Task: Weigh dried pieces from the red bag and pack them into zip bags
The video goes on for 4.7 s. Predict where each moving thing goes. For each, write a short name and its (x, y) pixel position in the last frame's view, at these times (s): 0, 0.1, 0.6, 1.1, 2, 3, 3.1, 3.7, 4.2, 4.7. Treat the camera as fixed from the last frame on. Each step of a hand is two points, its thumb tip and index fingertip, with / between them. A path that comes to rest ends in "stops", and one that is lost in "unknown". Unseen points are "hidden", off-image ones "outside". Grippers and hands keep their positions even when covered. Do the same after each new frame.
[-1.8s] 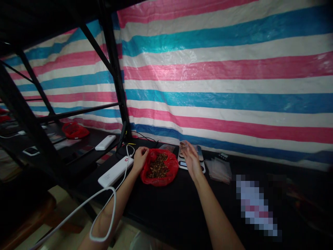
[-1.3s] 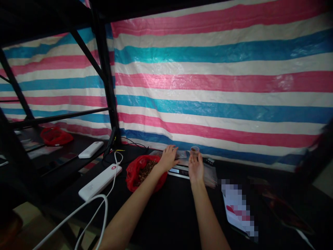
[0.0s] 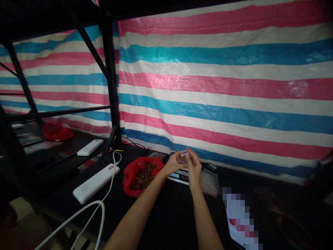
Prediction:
small clear plastic cup: (185, 155) (184, 155) (194, 154) (172, 157) (149, 179) (149, 174) (148, 174) (143, 181) (141, 180) (151, 167)
clear zip bag with dried pieces: (181, 158) (180, 159) (185, 153) (181, 161) stops
left hand: (190, 166)/(186, 156) (189, 165)/(185, 156) (191, 159)/(186, 148) (158, 159)/(155, 153) (137, 186)/(135, 173) (130, 182)/(126, 174) (133, 181)/(128, 170) (141, 185)/(139, 177) (141, 187)/(140, 178) (150, 171)/(149, 163)
right hand: (187, 155)/(187, 149) (187, 155)/(185, 149) (197, 156)/(198, 150) (173, 158)/(175, 155) (150, 185)/(144, 178) (147, 178)/(146, 170) (147, 177)/(146, 169) (149, 177)/(151, 166) (143, 174)/(139, 167) (151, 173)/(151, 160)

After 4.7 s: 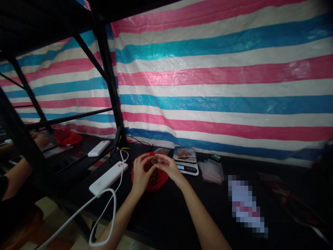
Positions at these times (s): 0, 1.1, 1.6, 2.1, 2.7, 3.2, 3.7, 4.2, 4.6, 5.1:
small clear plastic cup: (156, 161) (200, 147) (199, 145) (190, 147) (194, 146) (155, 162) (156, 170) (153, 171) (156, 166) (154, 167)
clear zip bag with dried pieces: (185, 153) (191, 150) (188, 149) (184, 149) (186, 151) (183, 155) stops
left hand: (156, 165)/(154, 157) (195, 157)/(192, 146) (192, 152)/(191, 145) (190, 153)/(190, 148) (189, 153)/(186, 144) (151, 159)/(153, 156) (148, 158)/(148, 161) (149, 158)/(150, 160) (144, 157)/(144, 158) (143, 158)/(144, 158)
right hand: (157, 166)/(156, 155) (202, 149)/(205, 144) (201, 148)/(203, 145) (193, 148)/(191, 141) (194, 148)/(197, 144) (159, 164)/(153, 157) (158, 171)/(153, 167) (156, 175)/(151, 168) (158, 169)/(153, 157) (158, 170)/(148, 164)

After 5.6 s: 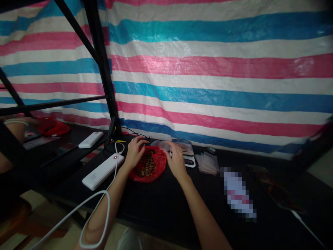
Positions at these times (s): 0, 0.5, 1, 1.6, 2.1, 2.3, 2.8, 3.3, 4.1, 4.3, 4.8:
small clear plastic cup: (167, 147) (201, 148) (198, 146) (190, 150) (189, 150) (189, 150) (186, 148) (153, 162) (191, 150) (192, 152) (198, 151)
left hand: (144, 146)/(149, 143) (185, 152)/(185, 141) (188, 152)/(188, 145) (188, 154)/(187, 146) (187, 154)/(187, 146) (187, 154)/(186, 146) (147, 138)/(149, 137) (141, 140)/(144, 139) (144, 140)/(147, 138) (153, 141)/(155, 140) (173, 152)/(172, 144)
right hand: (168, 150)/(166, 141) (201, 150)/(203, 144) (198, 146)/(200, 141) (188, 150)/(186, 148) (188, 151)/(187, 150) (190, 150)/(188, 150) (183, 146)/(182, 146) (151, 164)/(148, 162) (189, 148)/(192, 146) (189, 149)/(191, 152) (183, 146)/(180, 146)

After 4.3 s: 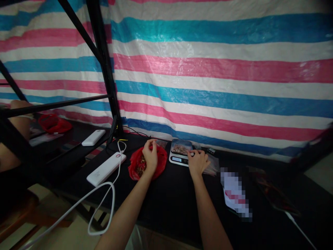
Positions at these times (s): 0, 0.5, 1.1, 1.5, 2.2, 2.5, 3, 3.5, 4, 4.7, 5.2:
small clear plastic cup: (193, 153) (198, 152) (205, 150) (205, 150) (205, 150) (205, 150) (205, 150) (205, 150) (205, 150) (205, 150) hidden
clear zip bag with dried pieces: (181, 148) (179, 151) (175, 155) (176, 157) (175, 158) (175, 157) (174, 159) (178, 160) (178, 160) (182, 152) (162, 143)
left hand: (154, 142)/(156, 140) (174, 153)/(173, 145) (170, 148)/(171, 149) (171, 148)/(171, 149) (168, 148)/(170, 148) (170, 149)/(171, 149) (170, 149)/(171, 150) (171, 150)/(171, 151) (170, 149)/(170, 151) (176, 153)/(176, 149) (157, 141)/(154, 135)
right hand: (189, 150)/(191, 152) (183, 147)/(181, 146) (180, 148)/(181, 145) (180, 148)/(181, 146) (179, 149)/(180, 145) (178, 149)/(178, 144) (176, 150)/(176, 151) (173, 150)/(173, 151) (175, 150)/(174, 151) (186, 146)/(183, 146) (199, 154)/(198, 152)

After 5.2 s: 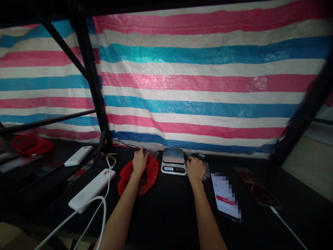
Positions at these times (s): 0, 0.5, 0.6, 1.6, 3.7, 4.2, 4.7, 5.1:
empty clear zip bag: hidden hidden hidden (192, 166) (159, 147) (152, 149) (154, 148) (159, 152)
left hand: (148, 152)/(145, 146) (153, 155)/(155, 153) (155, 156)/(158, 154) (161, 159)/(164, 157) (157, 155)/(158, 156) (157, 155)/(156, 157) (157, 156)/(157, 157) (164, 162)/(164, 162)
right hand: (189, 160)/(188, 159) (196, 162)/(196, 162) (197, 160)/(196, 159) (194, 166)/(197, 166) (195, 166)/(197, 156) (189, 164)/(195, 159) (192, 162)/(195, 155) (165, 162)/(163, 159)

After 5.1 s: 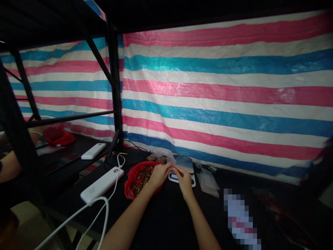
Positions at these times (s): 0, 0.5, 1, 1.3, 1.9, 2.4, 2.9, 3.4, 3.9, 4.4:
empty clear zip bag: (168, 158) (171, 161) (173, 167) (175, 164) (177, 167) (177, 169) (176, 168) (174, 167) (174, 167) (178, 161)
left hand: (172, 169)/(172, 169) (175, 170)/(174, 174) (175, 172)/(174, 175) (172, 169)/(171, 171) (174, 168)/(173, 170) (182, 180)/(180, 159) (180, 176)/(178, 160) (177, 173)/(176, 161) (177, 175)/(176, 162) (184, 165)/(182, 156)
right hand: (173, 169)/(172, 166) (175, 168)/(173, 168) (176, 169)/(173, 170) (180, 167)/(179, 168) (182, 167)/(182, 167) (180, 166)/(179, 165) (180, 165)/(178, 164) (177, 167)/(176, 168) (178, 166)/(178, 168) (197, 158)/(198, 158)

